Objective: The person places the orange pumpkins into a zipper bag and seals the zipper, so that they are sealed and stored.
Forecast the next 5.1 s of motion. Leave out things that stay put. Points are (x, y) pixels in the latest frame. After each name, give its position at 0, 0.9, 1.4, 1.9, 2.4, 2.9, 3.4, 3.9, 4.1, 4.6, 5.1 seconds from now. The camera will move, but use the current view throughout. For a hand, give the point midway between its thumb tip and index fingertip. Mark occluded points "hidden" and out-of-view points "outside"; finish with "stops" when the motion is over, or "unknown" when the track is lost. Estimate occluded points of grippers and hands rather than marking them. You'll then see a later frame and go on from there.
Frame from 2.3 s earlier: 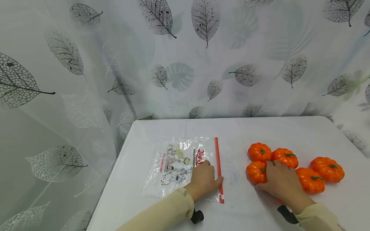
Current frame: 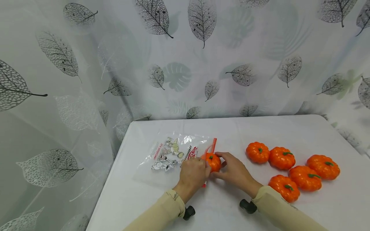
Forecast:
small orange pumpkin: (211, 162) (201, 161) (192, 162) (185, 166) (182, 167) stops
right hand: (215, 164) (208, 165) (207, 166) (203, 165) (213, 166) (237, 160) (271, 163) (276, 183) (280, 190) (286, 196) (279, 189)

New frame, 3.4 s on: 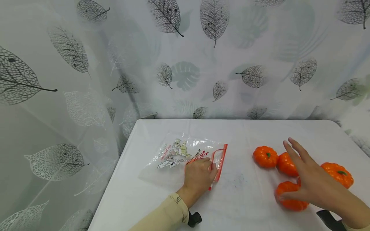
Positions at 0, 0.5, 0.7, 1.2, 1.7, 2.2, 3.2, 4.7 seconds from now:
small orange pumpkin: (291, 196) (291, 196) (291, 196) (292, 198) (288, 195) (267, 177) (225, 162) (207, 158)
right hand: (281, 169) (285, 190) (289, 198) (295, 204) (288, 196) (268, 178) (229, 163) (222, 156)

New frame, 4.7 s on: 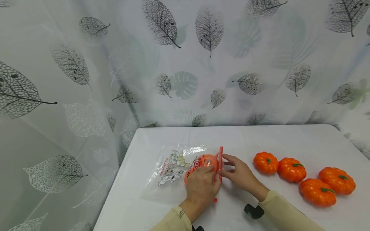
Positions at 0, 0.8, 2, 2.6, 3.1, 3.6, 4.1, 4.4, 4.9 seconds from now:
small orange pumpkin: (206, 165) (197, 163) (194, 166) stops
small orange pumpkin: (266, 163) (266, 163) (266, 163) (266, 163) (267, 163) (263, 162) (245, 162) (230, 165) (216, 164)
right hand: (221, 163) (214, 167) (253, 147) (268, 155) (273, 165) (267, 164) (248, 163) (233, 165) (220, 165)

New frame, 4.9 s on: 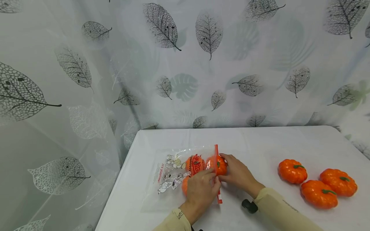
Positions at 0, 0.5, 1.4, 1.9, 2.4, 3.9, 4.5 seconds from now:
small orange pumpkin: (217, 165) (212, 165) (211, 166) (207, 164) stops
right hand: (220, 166) (219, 166) (221, 167) (219, 165) (228, 158) (298, 163) (296, 171)

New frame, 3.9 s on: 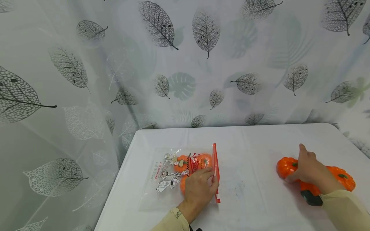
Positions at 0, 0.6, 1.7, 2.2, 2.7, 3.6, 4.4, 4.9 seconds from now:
small orange pumpkin: (288, 168) (289, 167) (256, 166) (233, 167) (221, 171) (217, 174) (206, 173) (197, 168)
right hand: (297, 162) (295, 170) (256, 166) (234, 166) (221, 171) (225, 173) (217, 176) (223, 174)

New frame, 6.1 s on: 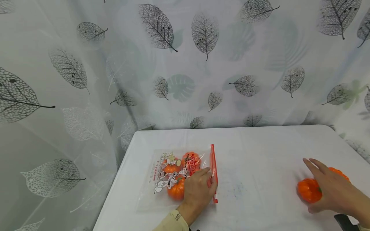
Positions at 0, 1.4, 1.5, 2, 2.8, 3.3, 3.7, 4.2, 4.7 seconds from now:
small orange pumpkin: (311, 191) (308, 192) (304, 191) (274, 181) (227, 170) (215, 165) (211, 164) (208, 163) (204, 161)
right hand: (306, 182) (312, 195) (307, 193) (277, 183) (230, 171) (218, 166) (215, 164) (215, 162) (217, 162)

